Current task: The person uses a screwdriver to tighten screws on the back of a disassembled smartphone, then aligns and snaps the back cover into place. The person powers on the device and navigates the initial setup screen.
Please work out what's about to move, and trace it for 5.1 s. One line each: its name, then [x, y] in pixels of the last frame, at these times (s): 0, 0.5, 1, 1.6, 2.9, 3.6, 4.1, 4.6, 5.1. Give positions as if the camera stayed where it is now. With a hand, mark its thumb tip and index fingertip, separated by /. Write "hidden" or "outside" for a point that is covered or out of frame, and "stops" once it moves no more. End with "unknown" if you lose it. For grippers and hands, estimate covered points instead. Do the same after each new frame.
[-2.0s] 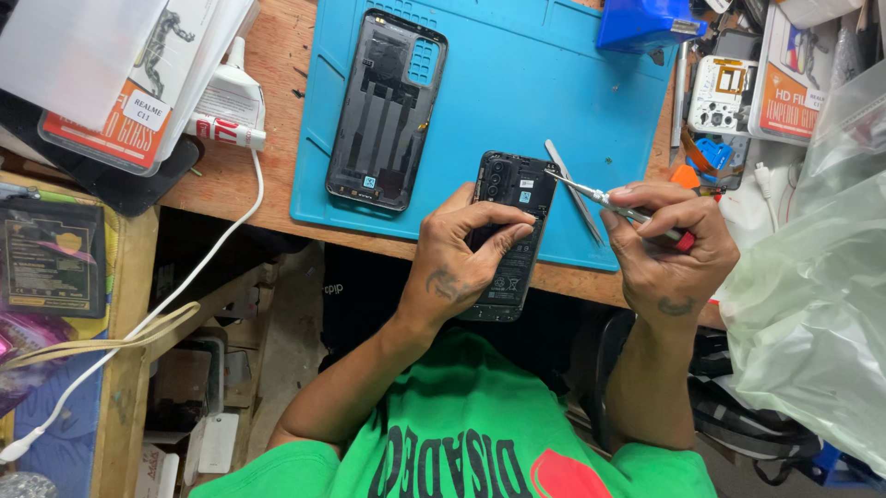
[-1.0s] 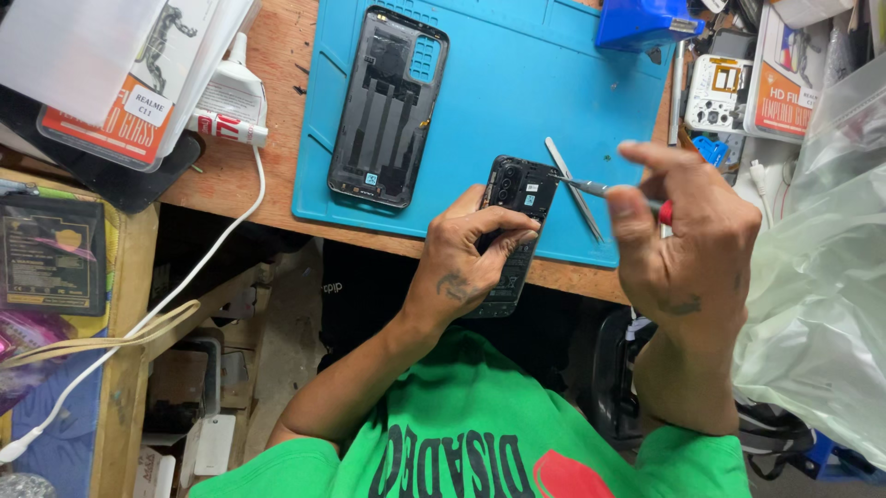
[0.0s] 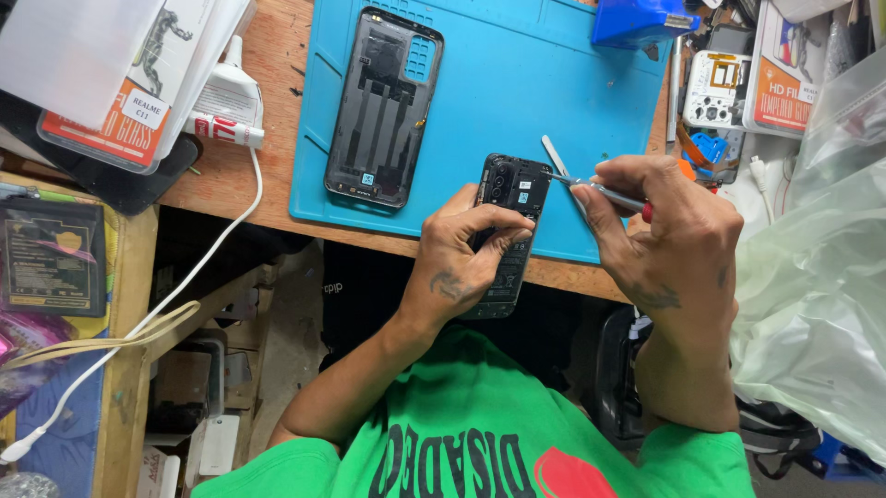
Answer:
silver screwdriver with red cap: [606, 195] [620, 201] [622, 253] [615, 256] [599, 216] [591, 214] [598, 213] [597, 214] [693, 180]
right hand: [576, 187]/[614, 166] [594, 198]/[641, 187] [597, 251]/[650, 236] [592, 258]/[639, 239] [582, 215]/[623, 172] [587, 206]/[602, 185] [583, 199]/[609, 177] [572, 205]/[609, 196] [675, 170]/[720, 171]

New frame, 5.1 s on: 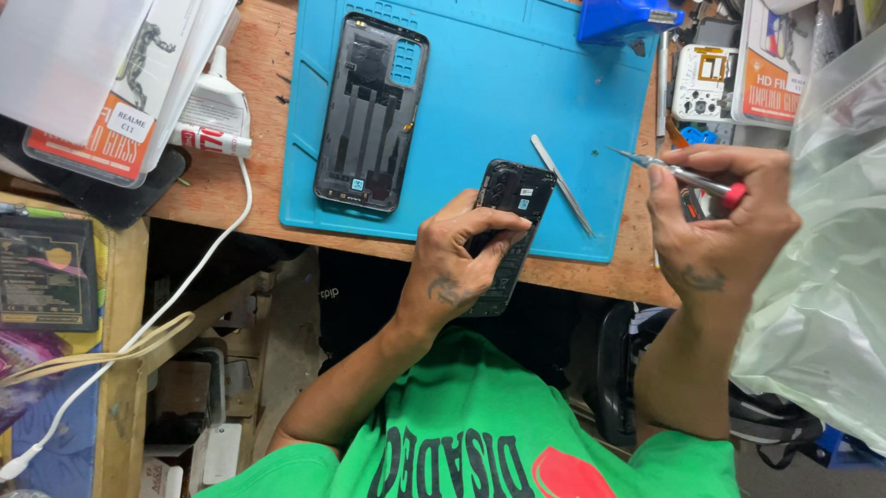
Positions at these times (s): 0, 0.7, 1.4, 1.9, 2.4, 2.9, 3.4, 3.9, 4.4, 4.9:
silver screwdriver with red cap: [678, 173] [664, 173] [604, 211] [593, 208] [593, 208] [594, 215] [577, 226] [562, 227] stops
right hand: [660, 164]/[704, 163] [650, 167]/[688, 169] [599, 218]/[644, 223] [586, 215]/[629, 219] [589, 215]/[633, 215] [587, 220]/[631, 222] [558, 219]/[601, 221] [546, 216]/[566, 184] [552, 233]/[566, 186] [547, 207]/[557, 180]

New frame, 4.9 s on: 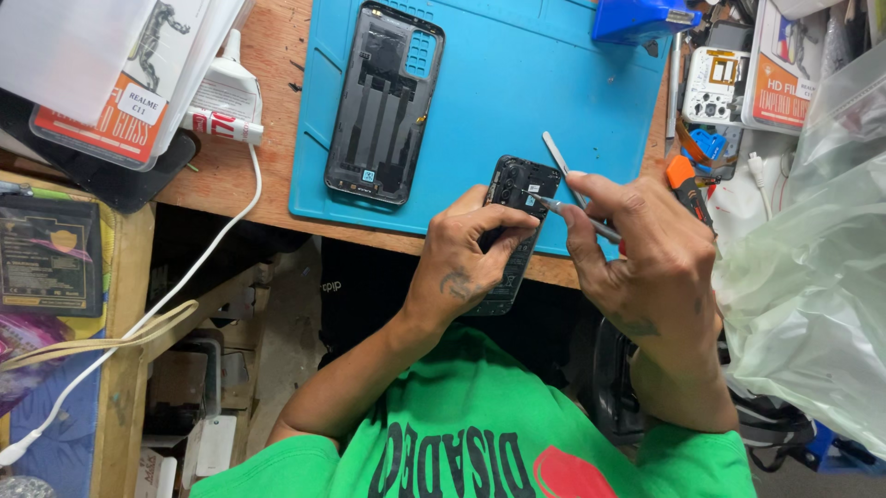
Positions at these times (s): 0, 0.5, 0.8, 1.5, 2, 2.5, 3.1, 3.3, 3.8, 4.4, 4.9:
silver screwdriver with red cap: [579, 220] [582, 219] [637, 231] [623, 245] [627, 247] [628, 249] [580, 231] [574, 234] [566, 235] [563, 227] [561, 227]
right hand: [564, 203]/[577, 176] [562, 212]/[594, 204] [616, 224]/[666, 226] [606, 242]/[652, 240] [613, 243]/[662, 241] [614, 251]/[665, 239] [563, 231]/[610, 225] [556, 233]/[599, 226] [549, 233]/[582, 229] [559, 223]/[577, 190] [540, 224]/[568, 187]

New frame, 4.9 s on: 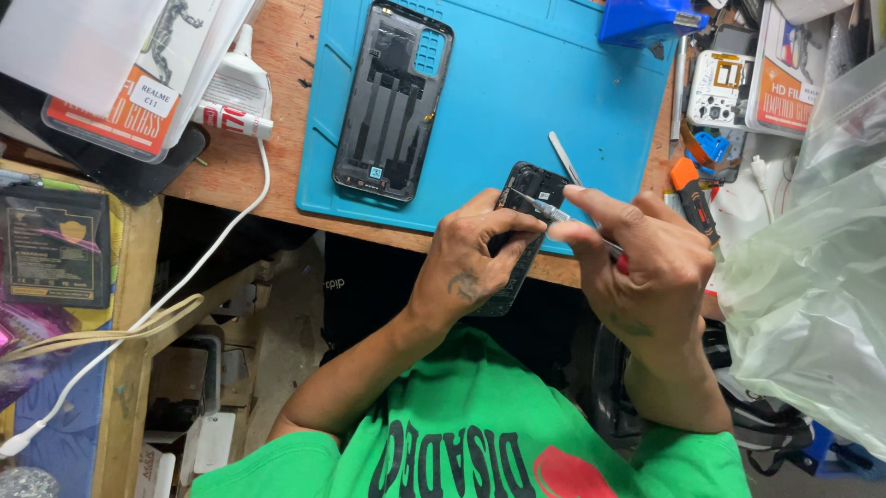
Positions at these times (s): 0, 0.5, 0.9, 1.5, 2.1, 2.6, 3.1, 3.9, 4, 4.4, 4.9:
silver screwdriver with red cap: [572, 225] [575, 220] [573, 220] [571, 225] [600, 225] [683, 197] [677, 190] [604, 189] [602, 188] [603, 192] [596, 212]
right hand: [550, 222]/[579, 186] [569, 227]/[601, 200] [566, 229]/[597, 207] [553, 216]/[585, 196] [583, 220]/[637, 210] [664, 187]/[699, 194] [657, 179]/[693, 183] [603, 188]/[639, 188] [602, 187]/[636, 187] [597, 191]/[640, 189] [573, 207]/[621, 197]

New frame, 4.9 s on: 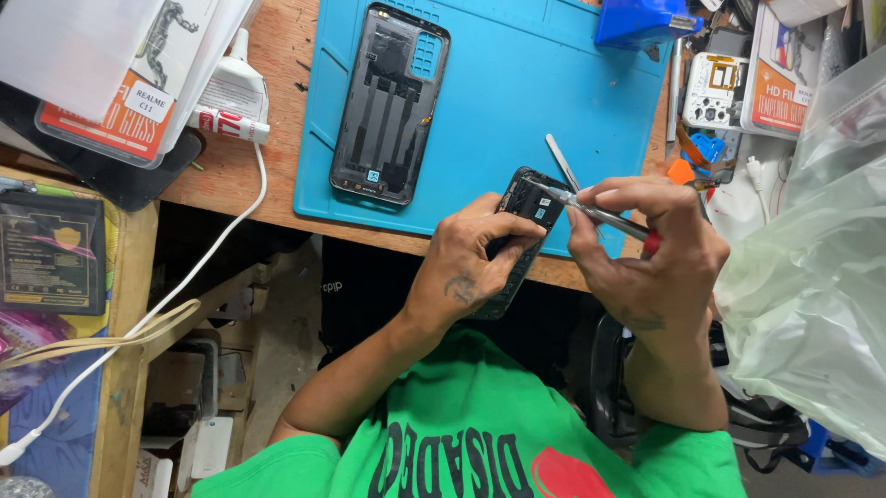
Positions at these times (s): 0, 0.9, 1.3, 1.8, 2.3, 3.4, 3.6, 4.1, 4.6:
silver screwdriver with red cap: [595, 213] [582, 211] [581, 210] [581, 215] [581, 206] [666, 178] [675, 186] [625, 211] [618, 211]
right hand: [572, 208]/[620, 198] [576, 216]/[597, 173] [570, 200]/[594, 172] [567, 209]/[590, 183] [558, 223]/[606, 196] [651, 173]/[680, 177] [657, 176]/[690, 183] [607, 217]/[647, 230] [598, 215]/[637, 233]

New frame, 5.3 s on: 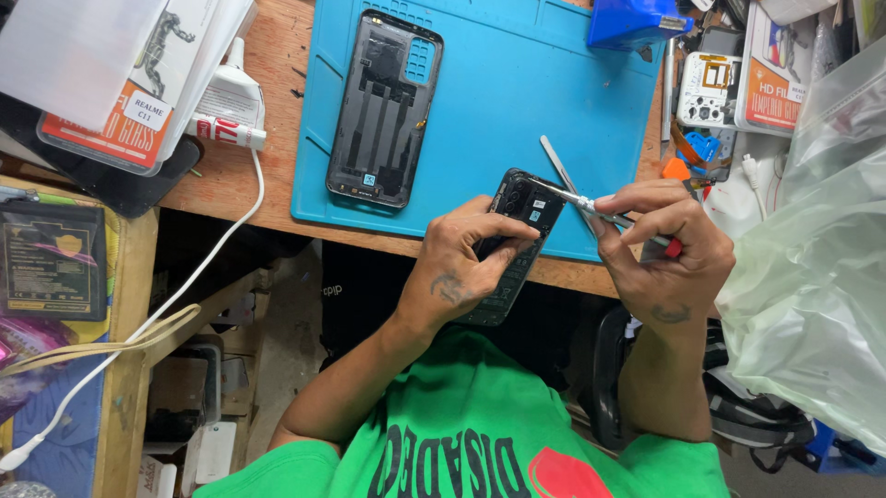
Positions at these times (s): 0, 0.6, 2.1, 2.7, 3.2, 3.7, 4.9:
black smartphone without back cover: [507, 249] [507, 248] [508, 250] [513, 248] [533, 255] [550, 274] [532, 270]
silver screwdriver with red cap: [609, 216] [592, 217] [597, 215] [646, 187] [652, 206] stops
left hand: [521, 246]/[538, 230] [522, 250]/[538, 229] [523, 250]/[538, 231] [533, 242]/[484, 136] [555, 246]/[482, 150] [561, 318]/[539, 264] [548, 301]/[508, 268]
right hand: [589, 217]/[629, 227] [578, 201]/[603, 173] [572, 204]/[603, 188] [642, 196]/[652, 191] [553, 282]/[566, 228] [552, 282]/[525, 235] [559, 278]/[558, 276]

